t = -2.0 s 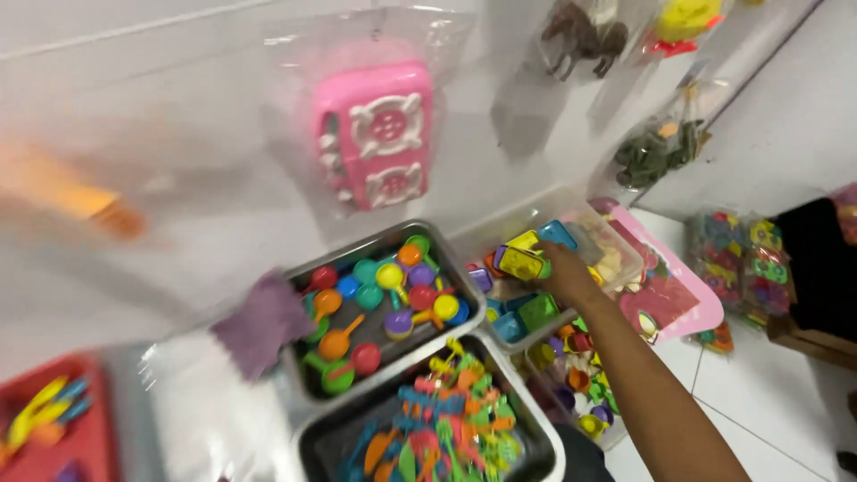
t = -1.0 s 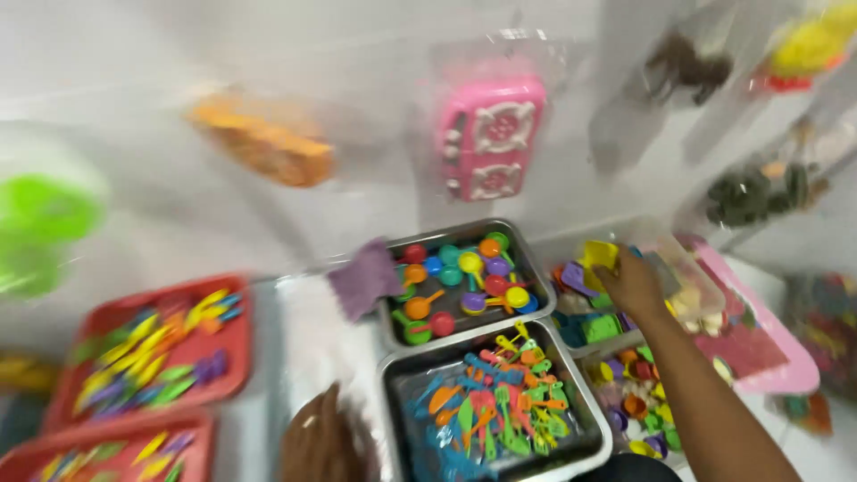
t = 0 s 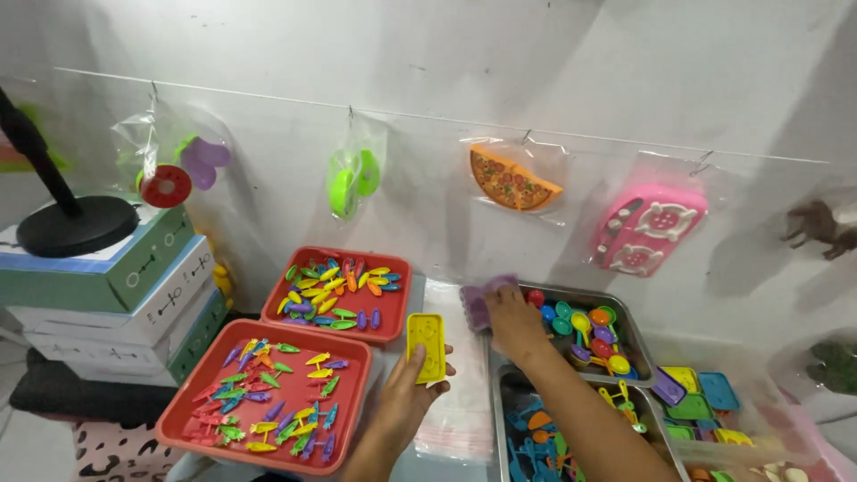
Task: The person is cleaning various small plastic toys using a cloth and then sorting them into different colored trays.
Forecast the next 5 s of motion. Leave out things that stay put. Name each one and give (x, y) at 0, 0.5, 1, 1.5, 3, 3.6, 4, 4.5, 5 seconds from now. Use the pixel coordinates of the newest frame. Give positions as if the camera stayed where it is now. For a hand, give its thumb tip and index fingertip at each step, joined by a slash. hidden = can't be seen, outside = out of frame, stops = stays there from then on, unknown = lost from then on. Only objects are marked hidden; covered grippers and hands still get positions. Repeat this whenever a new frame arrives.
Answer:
yellow toy stove: (426, 347) (428, 350) (471, 313) (491, 325) hidden hidden hidden (474, 403) (466, 351)
purple cleaning cloth: (483, 300) (518, 308) (522, 354) (533, 353) (511, 356) (516, 365) (510, 359) (512, 373) (486, 387)
left hand: (416, 347)/(437, 338) (435, 363)/(434, 346) (455, 330)/(469, 296) (477, 339)/(492, 297) (477, 394)/(466, 351) (497, 406)/(498, 360) (485, 398)/(485, 397) (486, 380)/(497, 398) (469, 351)/(493, 338)
right hand: (502, 327)/(489, 298) (536, 302)/(535, 300) (489, 404)/(488, 346) (511, 397)/(506, 363) (492, 401)/(500, 343) (507, 415)/(501, 364) (493, 410)/(501, 355) (505, 413)/(504, 373) (489, 423)/(487, 377)

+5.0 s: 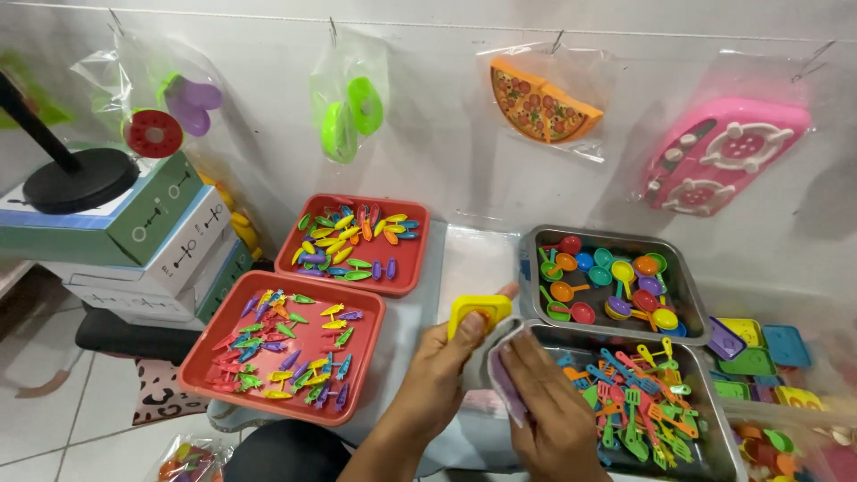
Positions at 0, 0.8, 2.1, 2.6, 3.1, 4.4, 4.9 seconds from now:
yellow toy stove: (479, 319) (457, 311) (494, 340) (487, 322) (480, 361) (515, 327) (522, 309)
purple cleaning cloth: (497, 370) (471, 381) (541, 343) (508, 362) (529, 383) (557, 353) (523, 360)
left hand: (480, 321)/(514, 302) (441, 293)/(455, 257) (484, 314)/(498, 323) (479, 318)/(483, 326) (505, 354)/(474, 362) (499, 324)/(521, 287) (497, 325)/(524, 301)
right hand: (508, 395)/(505, 347) (488, 415)/(467, 374) (529, 371)/(534, 322) (511, 386)/(513, 351) (520, 379)/(516, 358) (542, 360)/(559, 331) (518, 380)/(508, 342)

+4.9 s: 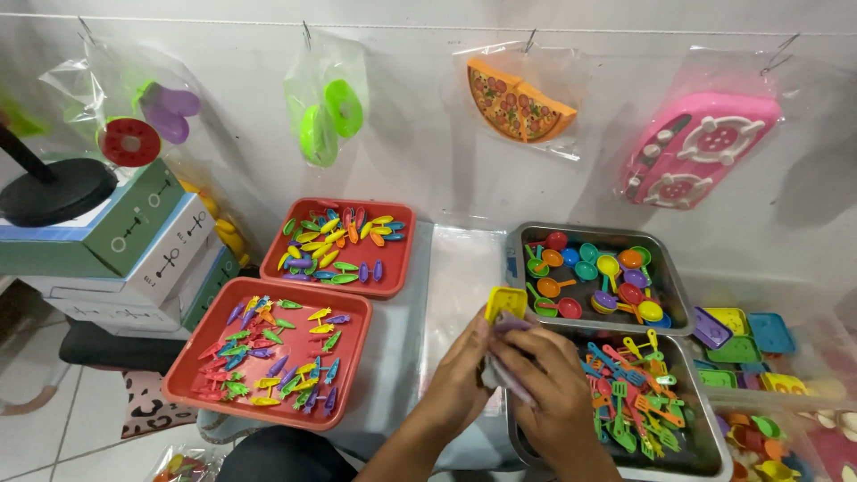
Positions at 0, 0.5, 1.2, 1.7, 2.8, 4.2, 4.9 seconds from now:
yellow toy stove: (506, 308) (514, 312) (492, 322) (516, 316) (506, 333) (498, 320) (497, 321)
purple cleaning cloth: (508, 359) (522, 360) (577, 351) (536, 367) (529, 372) (502, 396) (526, 388)
left hand: (481, 325)/(509, 300) (492, 331)/(514, 305) (471, 318)/(501, 291) (499, 343)/(516, 308) (486, 337)/(515, 315) (468, 323)/(502, 296) (472, 326)/(505, 299)
right hand: (504, 378)/(493, 341) (515, 372)/(503, 339) (587, 339)/(598, 323) (530, 377)/(532, 341) (535, 390)/(517, 356) (497, 417)/(486, 382) (528, 395)/(515, 368)

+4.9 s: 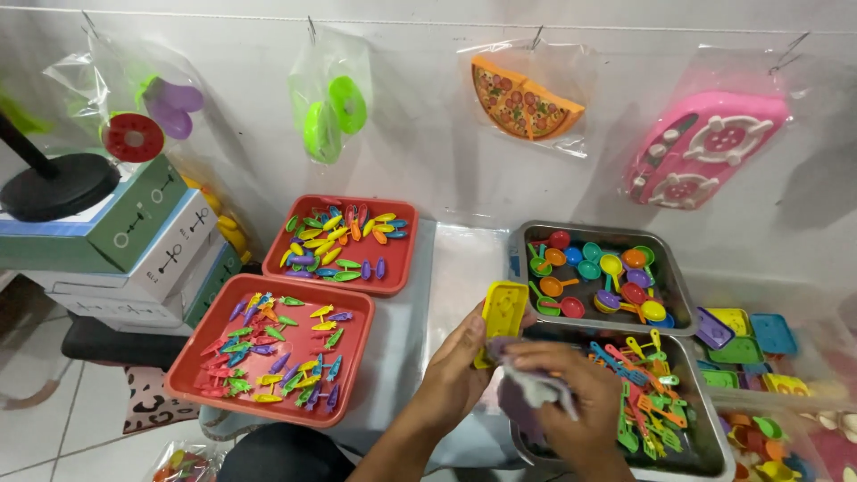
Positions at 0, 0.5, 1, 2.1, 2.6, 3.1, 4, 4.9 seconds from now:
yellow toy stove: (502, 319) (528, 331) (520, 373) (502, 348) (500, 338) (498, 337) (517, 332) (516, 328)
purple cleaning cloth: (532, 387) (538, 381) (558, 373) (543, 374) (526, 385) (530, 396) (527, 386) (525, 382)
left hand: (478, 324)/(510, 297) (497, 337)/(533, 320) (511, 345)/(539, 365) (485, 328)/(513, 340) (477, 327)/(502, 320) (476, 324)/(505, 320) (494, 333)/(524, 339) (486, 328)/(511, 332)
right hand: (533, 394)/(521, 366) (526, 393)/(522, 358) (546, 390)/(551, 350) (555, 400)/(538, 352) (519, 400)/(518, 363) (527, 404)/(521, 364) (526, 401)/(520, 360) (535, 396)/(514, 359)

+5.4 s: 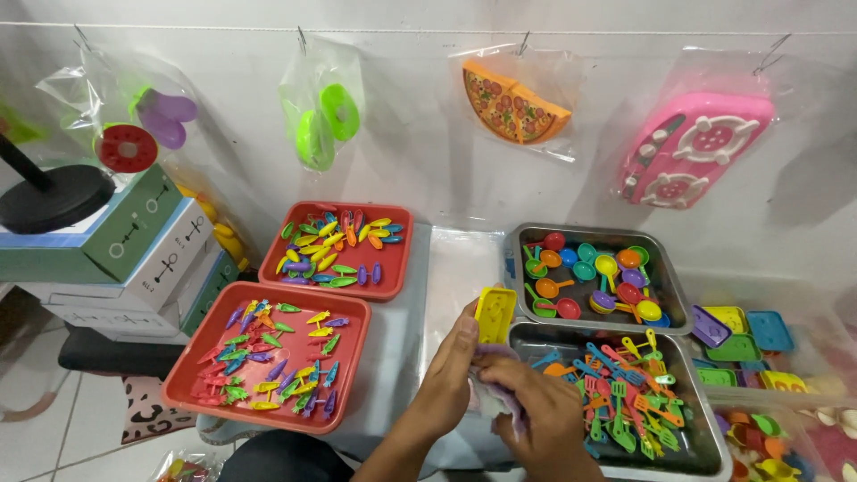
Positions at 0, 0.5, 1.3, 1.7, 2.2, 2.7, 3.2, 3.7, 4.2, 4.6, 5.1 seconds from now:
yellow toy stove: (494, 319) (485, 326) (478, 323) (485, 332) (491, 346) (499, 360) (472, 325) (489, 326) (474, 328) stops
purple cleaning cloth: (495, 388) (510, 379) (500, 392) (508, 386) (535, 359) (531, 359) (556, 361) (521, 342) (507, 356) (503, 368) (504, 375)
left hand: (464, 325)/(489, 300) (455, 323)/(475, 309) (446, 323)/(474, 301) (455, 327)/(472, 314) (469, 327)/(495, 322) (488, 334)/(523, 348) (462, 318)/(480, 295) (488, 330)/(485, 275) (451, 317)/(483, 280) (455, 325)/(490, 291) (459, 326)/(488, 293)
right hand: (501, 420)/(485, 377) (501, 409)/(497, 367) (480, 422)/(488, 382) (499, 404)/(498, 365) (521, 374)/(529, 339) (530, 382)/(526, 349) (560, 355)/(569, 327) (520, 353)/(519, 320) (499, 379)/(490, 340) (497, 382)/(491, 353) (490, 387)/(483, 356)

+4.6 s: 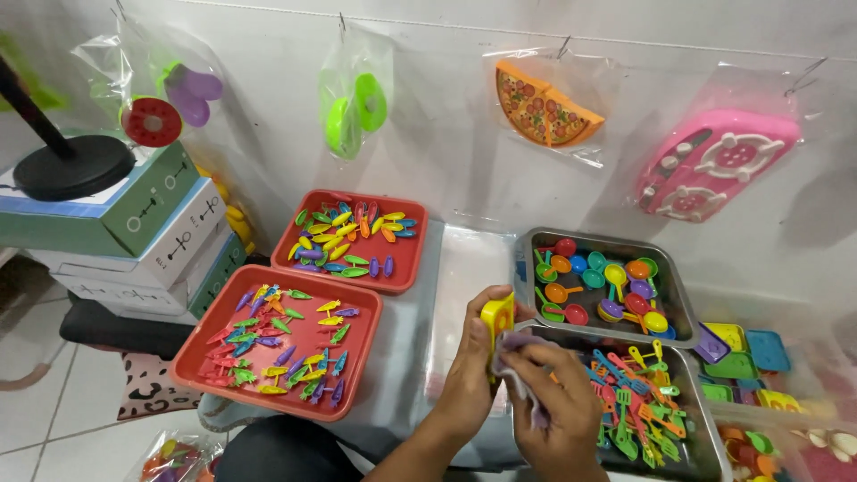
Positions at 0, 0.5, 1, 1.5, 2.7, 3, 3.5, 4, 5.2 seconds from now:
yellow toy stove: (497, 325) (499, 320) (462, 320) (484, 338) (491, 325) (492, 322) (465, 328) (469, 332) (467, 338)
purple cleaning cloth: (518, 368) (519, 374) (515, 390) (523, 383) (519, 338) (506, 363) (485, 368) (500, 373) (503, 339)
left hand: (477, 322)/(511, 290) (482, 323)/(510, 292) (426, 303)/(461, 268) (452, 320)/(491, 285) (491, 328)/(524, 323) (441, 312)/(503, 286) (421, 294)/(455, 273) (420, 294)/(480, 276) (433, 295)/(493, 277)
right hand: (511, 381)/(508, 352) (503, 386)/(500, 355) (523, 387)/(525, 363) (526, 386)/(519, 355) (499, 388)/(501, 349) (483, 400)/(474, 377) (472, 418)/(458, 397) (491, 427)/(478, 409) (490, 386)/(485, 347)

